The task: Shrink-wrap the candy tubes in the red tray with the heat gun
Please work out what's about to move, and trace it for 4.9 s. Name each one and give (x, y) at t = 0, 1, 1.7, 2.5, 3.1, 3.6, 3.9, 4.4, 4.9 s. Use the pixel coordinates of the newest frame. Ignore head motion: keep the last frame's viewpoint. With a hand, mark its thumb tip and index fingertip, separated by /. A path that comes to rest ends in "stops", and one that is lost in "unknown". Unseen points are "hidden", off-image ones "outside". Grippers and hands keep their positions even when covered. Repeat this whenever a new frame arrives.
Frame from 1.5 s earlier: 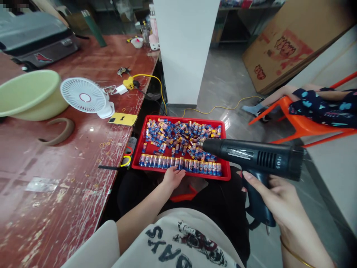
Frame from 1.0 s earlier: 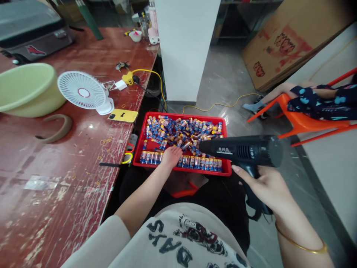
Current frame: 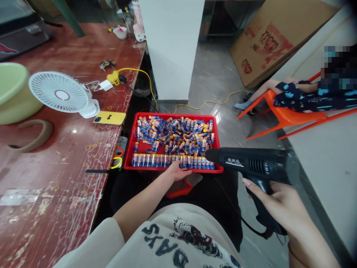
black heat gun: (257, 168) (242, 158) (193, 150) (193, 152) (228, 154) (227, 153) (188, 137) (153, 145) (170, 149)
left hand: (184, 163)/(188, 164) (173, 140)/(167, 132) (141, 155)/(138, 152) (152, 158)/(143, 155) (175, 165)/(166, 153) (173, 139)/(166, 129) (140, 140)/(140, 138) (126, 183)/(130, 179) (129, 180)/(132, 177)
right hand: (244, 183)/(255, 195) (231, 172)/(239, 177) (186, 164)/(190, 160) (188, 166)/(193, 166) (219, 169)/(232, 179) (219, 167)/(229, 176) (183, 152)/(184, 147) (154, 160)/(159, 151) (171, 163)/(176, 154)

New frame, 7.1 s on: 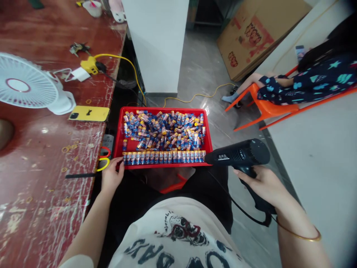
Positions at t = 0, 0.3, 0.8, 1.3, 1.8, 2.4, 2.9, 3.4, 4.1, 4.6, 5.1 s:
black heat gun: (242, 159) (199, 149) (157, 145) (222, 149) (198, 147) (211, 134) (184, 132) (179, 144) (163, 140) (201, 147) (177, 145)
left hand: (124, 162)/(125, 158) (121, 168)/(119, 161) (123, 176)/(123, 169) (143, 160)/(129, 158) (125, 160)/(123, 156) (147, 144)/(149, 143) (153, 169)/(151, 158) (144, 177)/(139, 160) (166, 178)/(168, 165) (146, 179)/(144, 161) (156, 191)/(158, 181)
right hand: (234, 169)/(241, 172) (196, 163)/(199, 160) (156, 161)/(160, 151) (214, 165)/(228, 176) (192, 166)/(204, 170) (203, 149)/(208, 153) (178, 146)/(184, 142) (175, 162)/(182, 159) (163, 157)/(166, 149) (194, 164)/(204, 167) (176, 162)/(181, 154)

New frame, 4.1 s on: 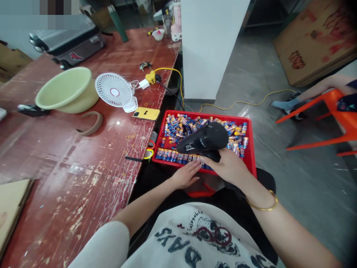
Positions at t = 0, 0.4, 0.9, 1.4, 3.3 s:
black heat gun: (206, 141) (248, 156) (220, 148) (215, 145) (302, 184)
left hand: (199, 179)/(201, 167) (179, 176)/(179, 159) (187, 189)/(189, 180) unknown
right hand: (204, 157)/(207, 150) (238, 171)/(248, 178) (217, 164)/(221, 158) (211, 160)/(217, 157) (289, 198)/(310, 222)

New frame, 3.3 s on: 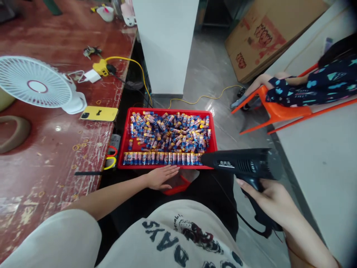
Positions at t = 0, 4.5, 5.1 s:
black heat gun: (245, 167) (282, 176) (232, 162)
left hand: (171, 189)/(180, 172) (206, 146)/(211, 143) (142, 149)/(142, 145)
right hand: (238, 181)/(252, 196) (265, 185)/(271, 198) (225, 177)/(235, 187)

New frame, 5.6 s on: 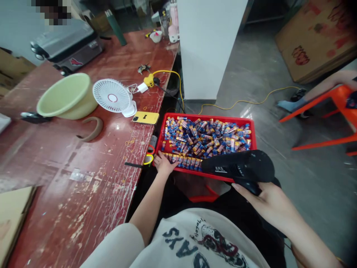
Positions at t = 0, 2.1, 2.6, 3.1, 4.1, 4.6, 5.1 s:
black heat gun: (243, 170) hidden (307, 182) (242, 161) (225, 148) (207, 147) (190, 144)
left hand: (175, 162)/(159, 152) (175, 153)/(173, 151) (176, 148)/(174, 144) (163, 169)/(163, 165) (182, 160)/(181, 165) (160, 165)/(161, 165) (177, 168)/(178, 169)

